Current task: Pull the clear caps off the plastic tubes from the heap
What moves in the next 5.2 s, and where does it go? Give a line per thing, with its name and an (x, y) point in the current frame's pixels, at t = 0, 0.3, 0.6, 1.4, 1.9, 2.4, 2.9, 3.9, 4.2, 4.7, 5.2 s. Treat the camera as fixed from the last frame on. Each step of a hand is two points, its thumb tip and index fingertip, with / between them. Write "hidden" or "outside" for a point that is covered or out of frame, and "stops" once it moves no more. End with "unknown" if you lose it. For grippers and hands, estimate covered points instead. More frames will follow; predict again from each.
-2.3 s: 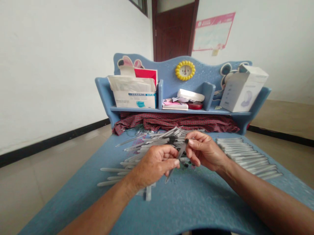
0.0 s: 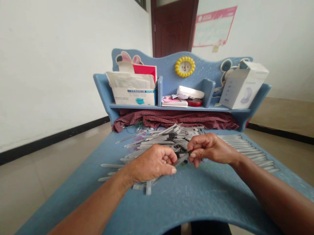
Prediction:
left hand: (177, 172)/(176, 169) (177, 178)/(179, 178) (176, 180)/(177, 181) (175, 182)/(174, 182) (175, 179)/(176, 179) (176, 178)/(174, 177) (176, 180)/(176, 178) (175, 178)/(174, 177) (174, 177)/(174, 175) stops
right hand: (192, 158)/(191, 155) (192, 161)/(191, 157) (192, 163)/(191, 161) (192, 163)/(191, 161) (191, 161)/(192, 158) (190, 161)/(191, 159) (190, 161)/(192, 159) (188, 159)/(197, 169) (188, 162)/(194, 166) (188, 160)/(193, 165) (187, 160)/(195, 167)

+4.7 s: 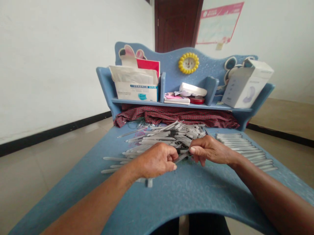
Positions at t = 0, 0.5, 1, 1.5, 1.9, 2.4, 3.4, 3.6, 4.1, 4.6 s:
translucent plastic pen tube: (175, 162) (175, 162) (175, 161) (175, 156) (173, 160) (175, 160) (167, 140) stops
left hand: (174, 169)/(174, 169) (175, 169)/(174, 167) (174, 167)/(175, 167) (174, 161)/(174, 162) (182, 159)/(179, 159) (182, 155)/(181, 158) (172, 138)/(169, 142) stops
right hand: (189, 155)/(194, 160) (189, 155)/(196, 162) (189, 157)/(194, 159) (189, 149)/(194, 158) (182, 154)/(182, 158) (181, 149)/(181, 153) (196, 131)/(196, 134) (194, 133)/(196, 138) (183, 151)/(186, 153) (185, 147)/(187, 151)

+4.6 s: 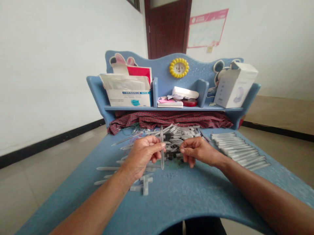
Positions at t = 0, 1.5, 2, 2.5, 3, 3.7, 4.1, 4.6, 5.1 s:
translucent plastic pen tube: (162, 148) (154, 143) (154, 144) (151, 139) (151, 141) (151, 140) stops
clear pen cap: hidden hidden (162, 183) (158, 179) (162, 164) (162, 157) (163, 154) stops
left hand: (166, 144)/(163, 149) (158, 140)/(156, 144) (158, 141)/(157, 144) (155, 137)/(153, 139) (153, 135)/(152, 137) (156, 137)/(155, 139) (157, 137)/(156, 139) (158, 139)/(158, 142) (157, 135)/(157, 140)
right hand: (180, 152)/(182, 155) (148, 203)/(153, 197) (155, 195)/(161, 182) (164, 185)/(169, 187) (159, 166)/(163, 168) (159, 159)/(163, 160) (161, 154)/(164, 159) stops

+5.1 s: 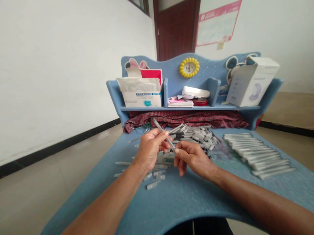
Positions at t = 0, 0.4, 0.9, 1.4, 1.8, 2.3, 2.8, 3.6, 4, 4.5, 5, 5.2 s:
translucent plastic pen tube: (165, 136) (167, 140) (172, 150) (179, 148) (220, 135) hidden hidden hidden hidden hidden hidden hidden
clear pen cap: (175, 150) (174, 157) (171, 170) (172, 164) hidden hidden hidden hidden hidden hidden hidden hidden
translucent plastic pen tube: hidden hidden hidden hidden hidden hidden hidden hidden hidden (155, 157) (159, 164) (162, 164)
left hand: (169, 132)/(169, 138) (170, 134)/(167, 140) (179, 142)/(170, 150) (179, 140)/(173, 150) (175, 147)/(170, 153) (169, 153)/(162, 157) (162, 157)/(158, 156) (152, 167)/(158, 170) (156, 162)/(156, 164) (167, 142)/(164, 144) (175, 148)/(175, 150) (178, 154)/(179, 155)
right hand: (173, 150)/(175, 156) (178, 150)/(176, 151) (179, 158)/(169, 155) (180, 154)/(175, 154) (228, 147)/(225, 150) (251, 141)/(249, 142) (249, 143)/(243, 143) (194, 150)/(192, 153) (200, 148)/(199, 152) (197, 150)/(196, 153) (196, 159)/(195, 161) (193, 158)/(194, 158)

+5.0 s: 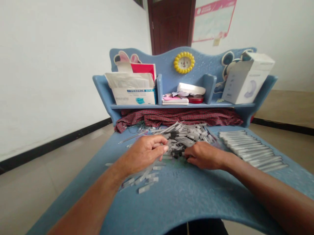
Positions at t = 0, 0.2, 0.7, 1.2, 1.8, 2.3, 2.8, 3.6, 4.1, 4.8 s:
translucent plastic pen tube: (151, 167) (154, 167) (158, 165) (157, 163) (160, 163) (160, 162) hidden hidden (150, 169) (161, 151)
left hand: (168, 149)/(169, 151) (171, 155)/(173, 156) (172, 156)/(172, 158) (170, 159)/(168, 157) (169, 163)/(167, 163) (169, 163)/(167, 163) (162, 158)/(159, 159) (156, 161)/(156, 161) (165, 164)/(163, 165) (169, 144)/(167, 143)
right hand: (191, 159)/(190, 162) (187, 159)/(189, 159) (189, 160)/(189, 161) (190, 150)/(192, 151) (186, 154)/(186, 151) (183, 152)/(182, 152) (183, 148)/(185, 151) (189, 149)/(186, 152) (186, 149)/(184, 151) (190, 163)/(187, 164)

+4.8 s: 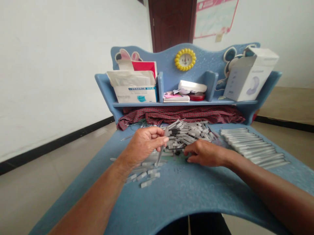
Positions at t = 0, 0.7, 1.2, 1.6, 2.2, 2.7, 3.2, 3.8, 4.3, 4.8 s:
translucent plastic pen tube: (162, 148) (166, 161) (168, 164) (168, 166) stops
small black end plug: (187, 159) (187, 149) (184, 150) (183, 152) (181, 154) hidden hidden hidden hidden hidden
left hand: (169, 140)/(167, 140) (176, 160)/(174, 161) (178, 165)/(177, 166) (178, 167)/(176, 168) (178, 166)/(175, 168) (178, 167)/(176, 169) (177, 166)/(175, 168) (179, 166)/(175, 167) stops
right hand: (190, 160)/(188, 160) (189, 152)/(188, 147) (186, 153)/(187, 152) (185, 156)/(187, 156) (181, 157)/(184, 156) (184, 160)/(188, 163) (184, 159)/(186, 158) (182, 159)/(184, 160) (182, 152)/(189, 163) (181, 157)/(191, 164)

